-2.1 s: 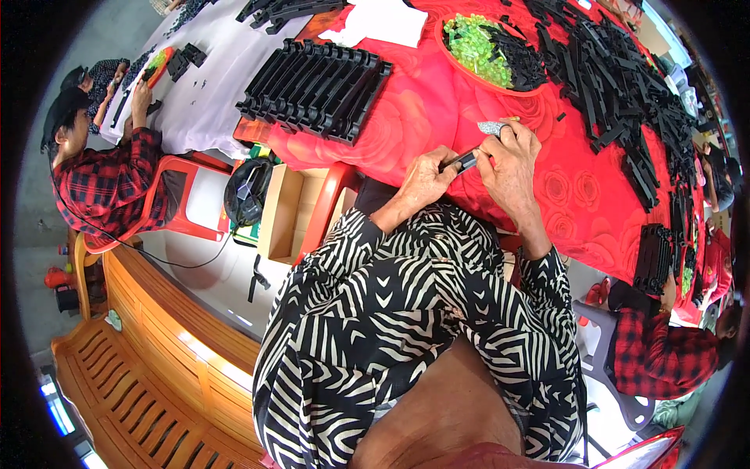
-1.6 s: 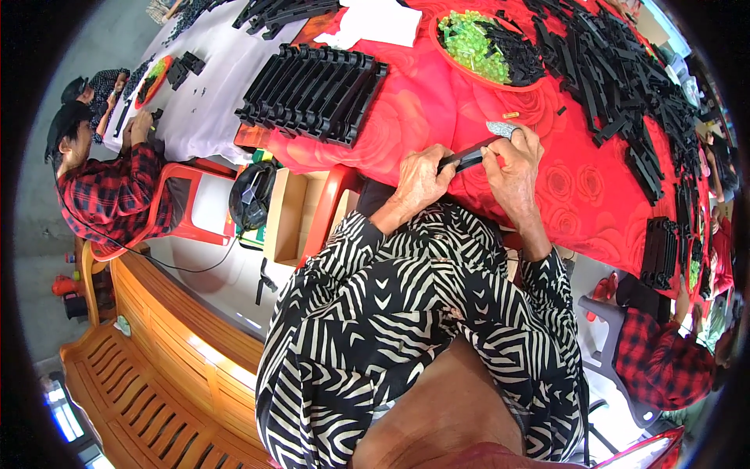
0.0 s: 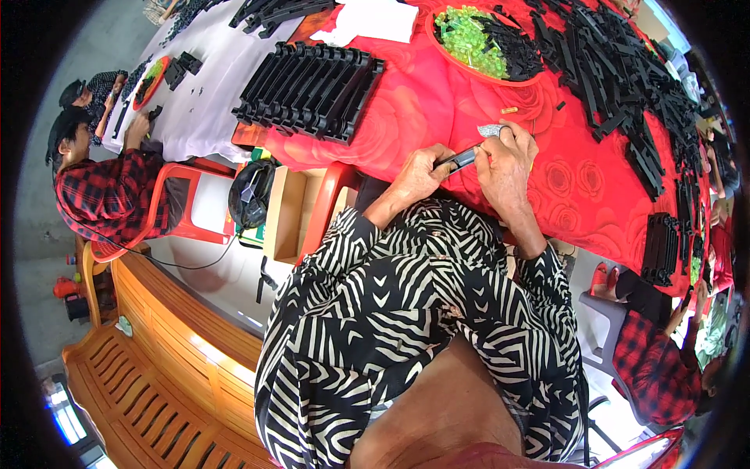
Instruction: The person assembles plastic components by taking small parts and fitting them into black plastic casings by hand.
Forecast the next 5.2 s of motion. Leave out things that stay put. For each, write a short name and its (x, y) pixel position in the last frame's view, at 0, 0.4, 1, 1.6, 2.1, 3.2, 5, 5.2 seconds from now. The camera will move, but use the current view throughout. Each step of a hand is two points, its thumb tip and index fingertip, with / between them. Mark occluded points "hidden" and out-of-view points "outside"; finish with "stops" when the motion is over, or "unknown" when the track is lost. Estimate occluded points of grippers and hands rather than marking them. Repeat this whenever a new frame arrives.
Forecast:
long black plastic casing: (464, 157) (465, 157) (464, 157) (466, 159) (477, 150) (473, 143) (477, 151) (485, 157)
small black plastic insert: (465, 156) (466, 156) (464, 156) (467, 158) (489, 143) (482, 137) (491, 137) (499, 146)
left hand: (451, 165)/(452, 161) (451, 165)/(452, 160) (450, 165)/(452, 159) (455, 164)/(455, 161) (456, 164)/(458, 160) (453, 162)/(454, 162) (457, 171)/(466, 158) (460, 179)/(470, 165)
right hand: (477, 152)/(485, 145) (478, 152)/(484, 149) (476, 150)/(483, 149) (480, 152)/(487, 145) (473, 158)/(506, 136) (468, 143)/(495, 130) (514, 137)/(534, 120) (515, 131)/(535, 112)

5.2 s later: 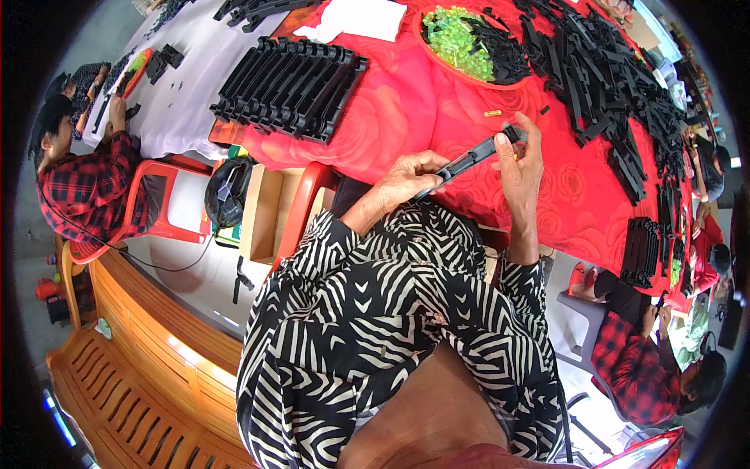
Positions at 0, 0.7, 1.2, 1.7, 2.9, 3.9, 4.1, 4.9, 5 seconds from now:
long black plastic casing: (466, 161) (465, 164) (437, 155) (451, 142) (421, 138) (414, 150) stops
small black plastic insert: (482, 150) (478, 157) hidden hidden (441, 164) (433, 139) (431, 143) (424, 145) (424, 146)
left hand: (441, 182)/(451, 168) (441, 180)/(442, 175) (413, 165)/(411, 154) (426, 163)/(431, 138) (432, 172)/(429, 169) (402, 171)/(393, 147) (401, 172)/(396, 152) (399, 175)/(402, 157) (399, 174)/(402, 154)
right hand: (499, 135)/(521, 117) (489, 163)/(492, 151) (458, 162)/(459, 154) (468, 147)/(452, 147) (450, 162)/(450, 151) (435, 140)/(434, 126) stops

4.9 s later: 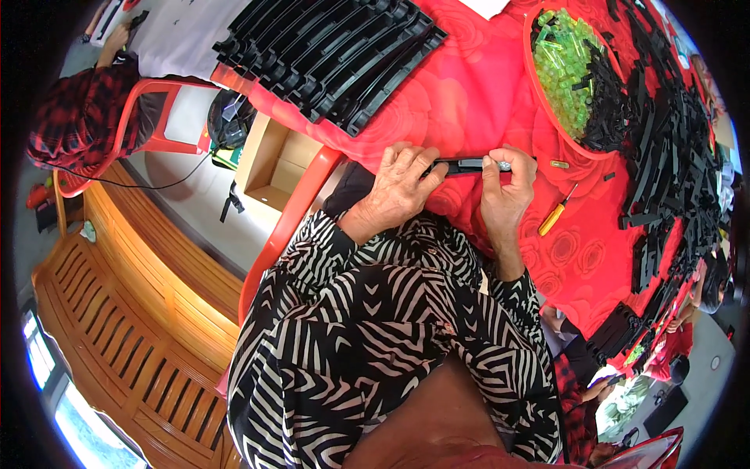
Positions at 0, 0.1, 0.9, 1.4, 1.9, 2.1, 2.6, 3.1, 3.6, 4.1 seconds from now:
left hand: (431, 184)/(443, 167) (432, 183)/(444, 165) (431, 180)/(457, 164) (435, 181)/(461, 167) (437, 181)/(451, 168) (437, 182)/(445, 170) (441, 184)/(444, 170) (435, 178)/(438, 163) (433, 174)/(433, 155) (434, 173)/(432, 153)

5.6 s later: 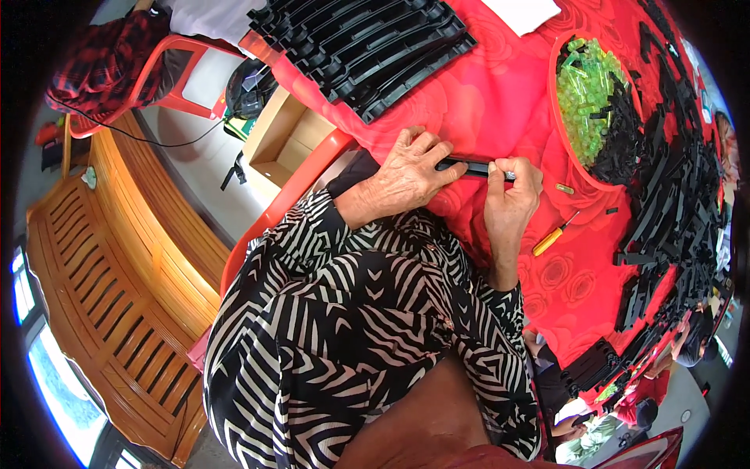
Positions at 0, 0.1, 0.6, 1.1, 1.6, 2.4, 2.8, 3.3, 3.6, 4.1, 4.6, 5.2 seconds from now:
left hand: (442, 182)/(461, 167) (442, 182)/(462, 168) (442, 184)/(463, 171) (446, 182)/(465, 173) (444, 180)/(464, 170) (441, 182)/(448, 170) (445, 182)/(451, 170) (443, 184)/(457, 171) (443, 182)/(446, 173) (444, 182)/(449, 170) (443, 181)/(463, 170) (449, 179)/(459, 172)

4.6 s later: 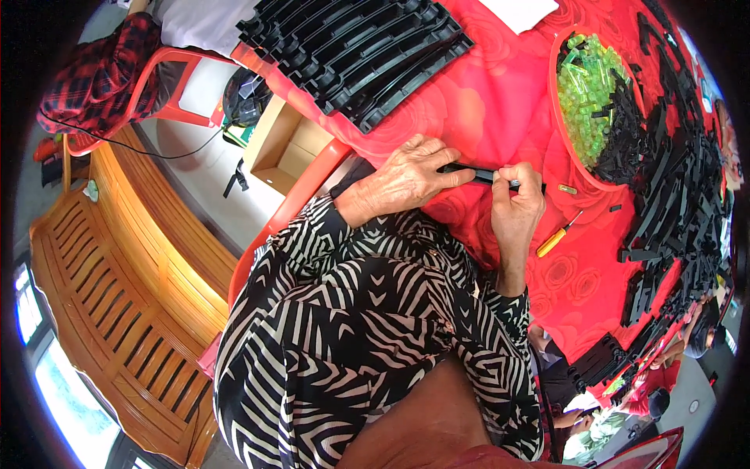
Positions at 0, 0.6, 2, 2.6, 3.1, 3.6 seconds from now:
long black plastic casing: (475, 174) (476, 175) (478, 174) (490, 193) (493, 194) (496, 203)
small black plastic insert: (484, 175) (481, 175) (513, 185) (508, 207) (517, 209) (515, 220)
left hand: (445, 186)/(465, 173) (451, 183)/(461, 175) (437, 165)/(444, 147) (449, 177)/(467, 154) (451, 184)/(474, 171) (445, 184)/(469, 180)
right hand: (501, 177)/(503, 178) (499, 177)/(501, 180) (528, 196)/(534, 197) (518, 215)/(528, 215) (525, 221)/(533, 222) (521, 233)/(530, 237)

